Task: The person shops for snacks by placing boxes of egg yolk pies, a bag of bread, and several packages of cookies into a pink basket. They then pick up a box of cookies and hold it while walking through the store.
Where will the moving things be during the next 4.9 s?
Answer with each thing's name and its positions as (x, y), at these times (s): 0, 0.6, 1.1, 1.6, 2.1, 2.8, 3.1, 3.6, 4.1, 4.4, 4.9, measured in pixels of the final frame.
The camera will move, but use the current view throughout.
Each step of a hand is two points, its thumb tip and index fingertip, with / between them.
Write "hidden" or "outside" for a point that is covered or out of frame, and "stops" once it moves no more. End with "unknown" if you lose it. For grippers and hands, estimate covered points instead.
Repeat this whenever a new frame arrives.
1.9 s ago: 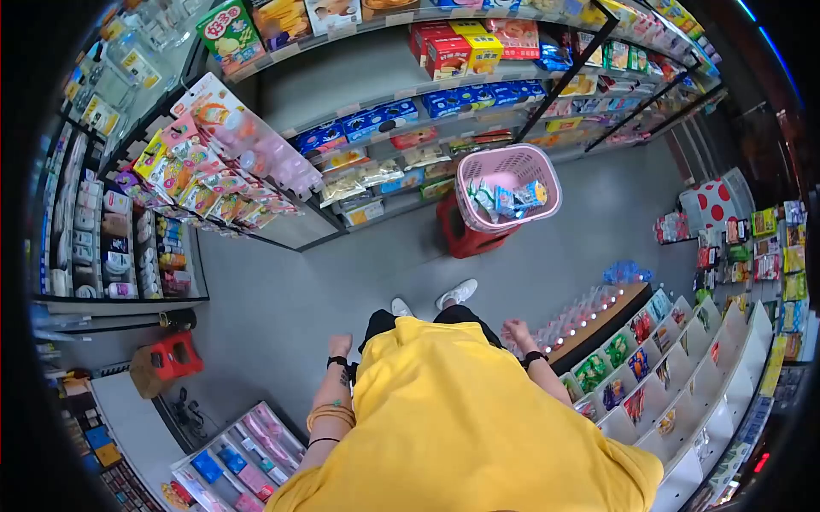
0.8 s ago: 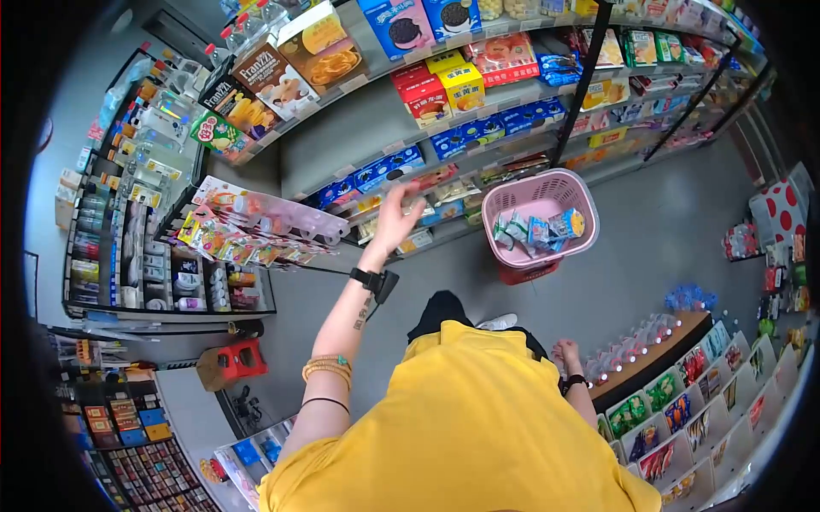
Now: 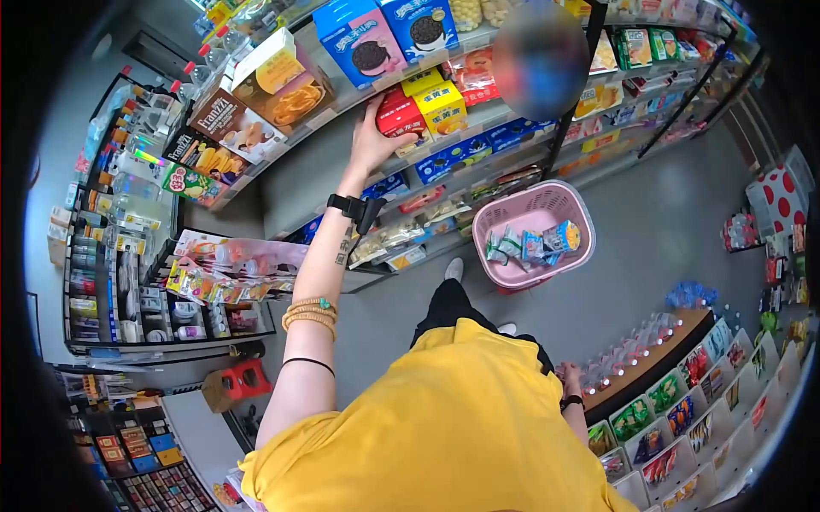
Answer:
red egg yolk pie box: (401, 119) (399, 121) (379, 131) (468, 230) (514, 234) (521, 225) stops
red egg yolk pie box: (384, 103) (384, 103) (384, 103) (384, 103) (384, 103) (384, 103) (384, 103) (384, 103) (387, 103) (383, 112) (482, 228)
left hand: (414, 138)/(381, 95) (413, 140)/(383, 99) (396, 153)/(366, 111) (482, 265)/(475, 210) (522, 256)/(526, 220) (519, 242)/(529, 211) (526, 226)/(528, 209) (388, 135)/(376, 111) (386, 111)/(372, 92) (385, 126)/(364, 103) (468, 244)/(469, 223)
right hand: (563, 362)/(562, 362) (568, 349)/(566, 350) (573, 333)/(572, 333) (577, 308)/(576, 305) (552, 396)/(550, 399) (543, 429)/(539, 430) (566, 397)/(563, 400) (573, 337)/(572, 336) (556, 381)/(555, 383) (559, 371)/(555, 374) (558, 358)/(556, 360)

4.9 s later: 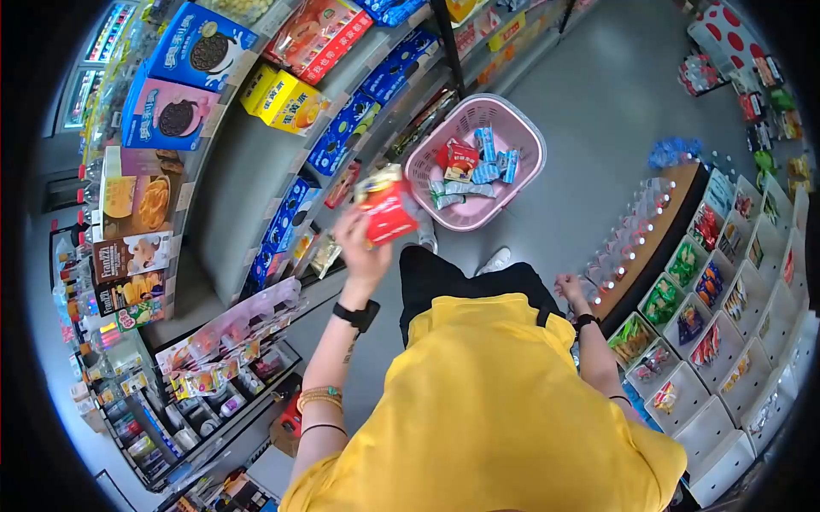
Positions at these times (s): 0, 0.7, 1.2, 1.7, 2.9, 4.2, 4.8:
red egg yolk pie box: (387, 209) (493, 150) (504, 151) stops
pair of yellow egg yolk pie boxes: (283, 100) (283, 100) (283, 100) (282, 99) (383, 168) (485, 143) (483, 151)
left hand: (386, 229)/(368, 214) (481, 170)/(465, 142) (341, 151)/(311, 135) (301, 112)/(248, 89) (407, 209)/(369, 154) (486, 169)/(490, 137) (425, 215)/(418, 203)
right hand: (558, 277)/(556, 279) (568, 310)/(566, 312) (564, 268)/(564, 269) (571, 276)/(570, 274) (549, 258)/(547, 263) (570, 336)/(569, 334) (598, 219)/(589, 204)

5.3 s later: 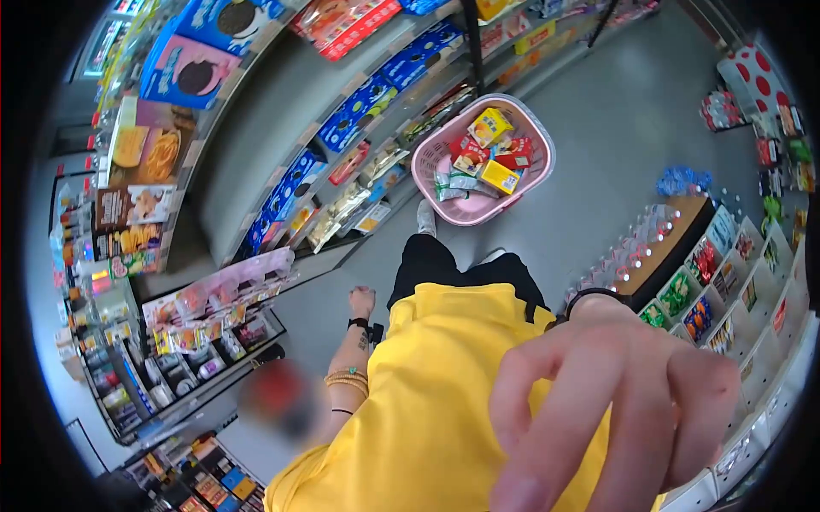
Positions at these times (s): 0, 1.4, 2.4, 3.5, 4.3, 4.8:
red and clear bag of bread: (346, 19) (346, 19) (346, 19) (348, 14) (331, 39) (348, 104)
left hand: (372, 292)/(366, 290) (353, 286)/(347, 284) (361, 282)/(357, 279) (333, 38)/(301, 38) (310, 45)/(314, 48) (313, 134)/(324, 122)
right hand: (657, 459)/(632, 465) outside/(330, 486) (534, 281)/(532, 291) (537, 300)/(534, 299) (540, 293)/(536, 292) (545, 266)/(539, 269)

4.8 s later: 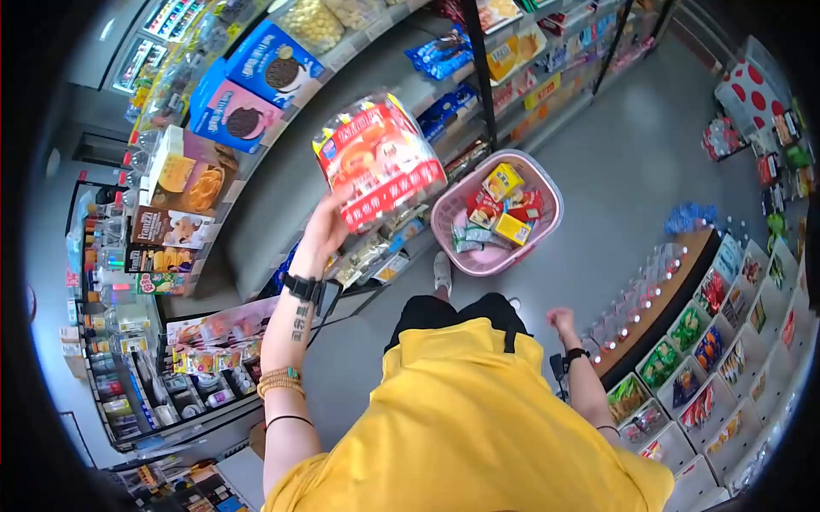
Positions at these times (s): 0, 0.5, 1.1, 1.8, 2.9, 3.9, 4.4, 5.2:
red and clear bag of bread: (378, 161) (477, 269) (491, 257) (512, 203) (515, 201) (550, 199) (549, 197) (545, 229)
left hand: (350, 187)/(357, 176) (460, 297)/(457, 257) (446, 283)/(436, 253) (386, 363)/(381, 363) (386, 341)/(381, 339) (387, 343)/(381, 341) (389, 349)/(383, 348) (385, 342)/(380, 340)
right hand: (555, 312)/(550, 315) (534, 264)/(524, 252) (515, 262)/(521, 232) (524, 203)/(530, 205) (526, 208)/(529, 211) (539, 210)/(573, 206) (535, 208)/(564, 201) (518, 236)/(542, 236)

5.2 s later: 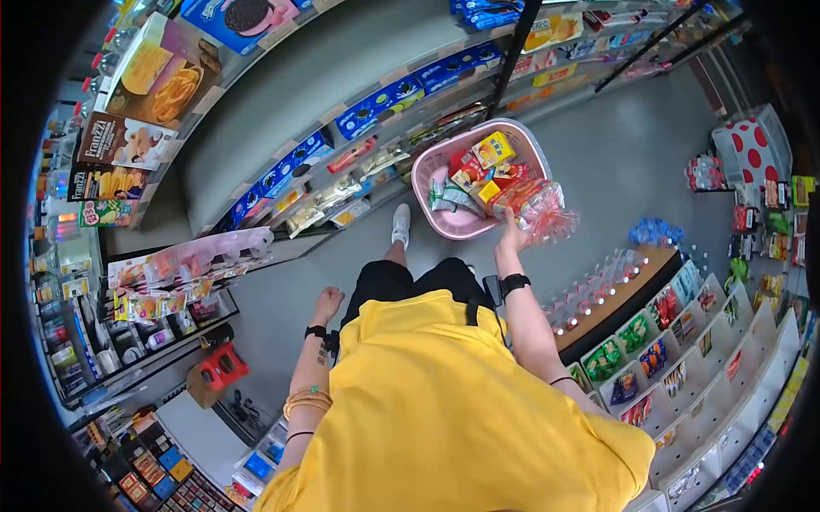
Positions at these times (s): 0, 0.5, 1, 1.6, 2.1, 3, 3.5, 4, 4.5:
bunch of blue cookie boxes: (247, 205) (247, 205) (247, 205) (247, 205) (247, 205) (247, 205) (247, 205) (235, 216) hidden
left hand: (343, 295)/(336, 292) (373, 223)/(370, 208) (456, 56)/(460, 21) (513, 21)/outside (496, 24)/outside (416, 151)/(415, 133) (260, 216)/(238, 203) (263, 210)/(252, 197) (244, 218)/(236, 204)
right hand: (506, 208)/(529, 214) (519, 217)/(548, 219) (509, 254)/(526, 250) (456, 359)/(456, 361) (438, 343)/(437, 343) (502, 312)/(501, 314) (523, 293)/(521, 294) (492, 323)/(492, 328) (486, 323)/(485, 328)

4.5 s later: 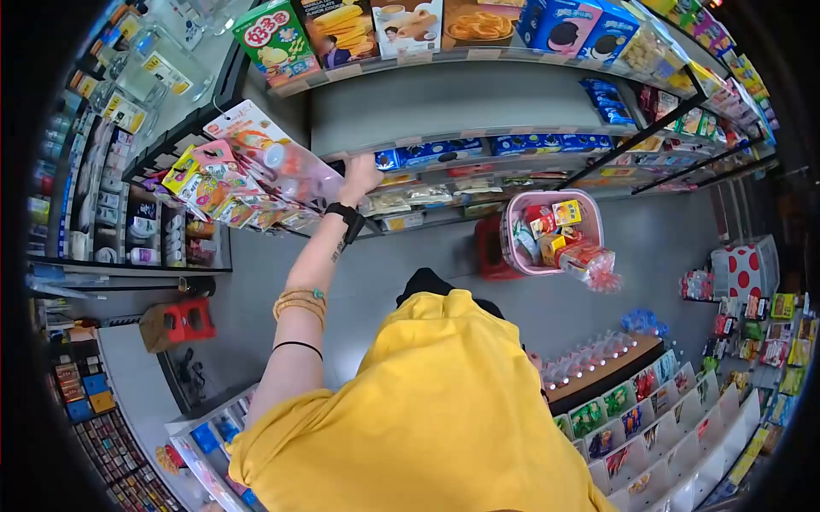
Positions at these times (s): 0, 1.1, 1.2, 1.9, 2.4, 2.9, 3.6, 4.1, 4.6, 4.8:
bunch of blue cookie boxes: hidden (514, 228) (527, 225) (544, 217) stops
bunch of blue cookie boxes: (427, 154) (427, 154) (427, 154) (427, 154) (427, 154) (427, 154) (446, 149) (443, 151) (509, 207) (547, 220)
left hand: (376, 169)/(373, 152) (533, 246)/(540, 208) (549, 244)/(555, 208) (566, 225)/(567, 197) (564, 222)/(565, 193) (544, 193)/(553, 174) (466, 162)/(449, 142) (462, 163)/(448, 141) (523, 221)/(528, 185) (556, 232)/(559, 198)
right hand: (525, 351)/(523, 355) (535, 349)/(533, 350) (537, 356)/(536, 355) (531, 370)/(531, 369) (525, 368)/(523, 368) (542, 341)/(540, 341) (551, 330)/(548, 331) (548, 335)/(545, 336) (550, 334)/(549, 333) (550, 343)/(548, 343)

